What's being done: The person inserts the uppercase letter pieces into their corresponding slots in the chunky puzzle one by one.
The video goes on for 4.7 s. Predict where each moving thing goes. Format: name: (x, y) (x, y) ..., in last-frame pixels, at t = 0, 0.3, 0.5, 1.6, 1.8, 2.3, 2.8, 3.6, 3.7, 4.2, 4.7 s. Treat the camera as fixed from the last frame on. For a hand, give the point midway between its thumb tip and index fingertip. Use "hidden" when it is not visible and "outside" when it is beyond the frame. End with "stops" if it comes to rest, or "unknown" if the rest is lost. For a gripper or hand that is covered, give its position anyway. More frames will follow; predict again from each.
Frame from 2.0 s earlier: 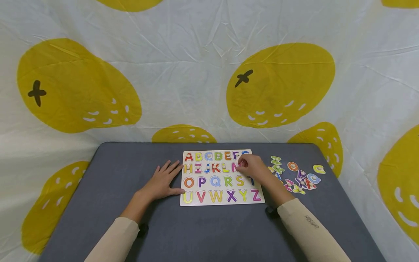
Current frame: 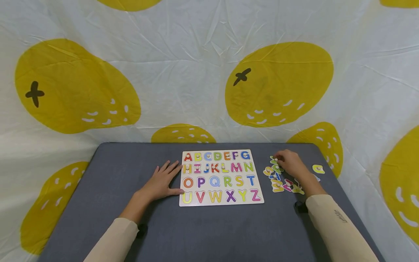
green letter N piece: (274, 161) (275, 160) (275, 158) (249, 166) stops
right hand: (280, 161) (281, 160) (282, 158) (257, 166) (254, 167) (252, 168) (257, 167) (292, 163) (294, 163) (296, 166) (289, 165)

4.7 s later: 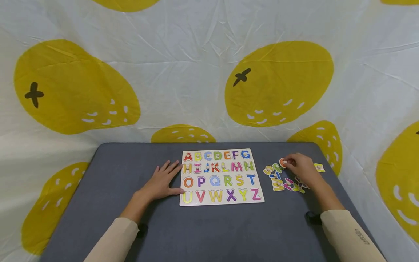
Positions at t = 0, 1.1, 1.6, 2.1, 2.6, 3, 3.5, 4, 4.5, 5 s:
orange letter O piece: (284, 163) (221, 170) (199, 177) (188, 182) stops
right hand: (289, 164) (224, 171) (202, 179) (191, 183) (190, 183) (196, 176) (220, 170) (259, 167) (295, 167) (305, 172)

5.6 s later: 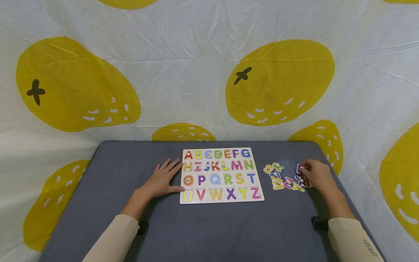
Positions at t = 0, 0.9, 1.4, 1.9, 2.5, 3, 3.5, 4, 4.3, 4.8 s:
purple letter P piece: (301, 170) (257, 169) (222, 177) (201, 178) stops
right hand: (305, 168) (261, 170) (225, 177) (205, 179) (203, 181) (207, 177) (248, 170) (292, 168) (310, 171) (316, 178)

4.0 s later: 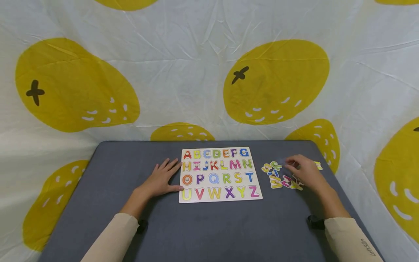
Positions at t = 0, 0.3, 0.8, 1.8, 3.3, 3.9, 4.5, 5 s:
light blue letter Q piece: (310, 174) (309, 174) (308, 174) (290, 163) (214, 178) stops
right hand: (290, 166) (308, 169) (314, 176) (296, 165) (218, 179) (215, 179) (216, 179) (223, 174)

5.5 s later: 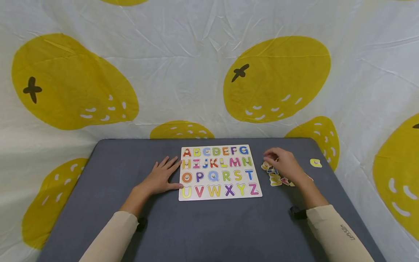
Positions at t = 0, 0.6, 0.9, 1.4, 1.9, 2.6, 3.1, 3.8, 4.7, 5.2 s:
green letter R piece: (275, 163) (275, 163) (275, 163) (275, 163) (275, 163) (274, 162) (270, 160) (238, 171) (227, 174) (226, 175)
right hand: (269, 158) (319, 158) (321, 163) (321, 164) (317, 160) (280, 163) (275, 161) (242, 169) (229, 175) (230, 176)

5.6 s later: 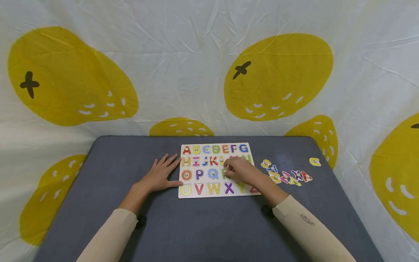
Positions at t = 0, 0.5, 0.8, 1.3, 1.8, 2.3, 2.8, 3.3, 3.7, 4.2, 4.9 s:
yellow-orange letter S piece: (266, 164) (266, 164) (266, 164) (265, 164) (253, 167) (238, 172) stops
blue letter T piece: (274, 168) (274, 168) (274, 168) (274, 168) (274, 168) (274, 168) (274, 168) (274, 168) (274, 168) (272, 169) (250, 171)
right hand: (229, 172) (262, 161) (272, 164) (269, 164) (259, 168) (244, 174) (242, 176) (258, 168) (276, 168) (277, 170) (255, 172)

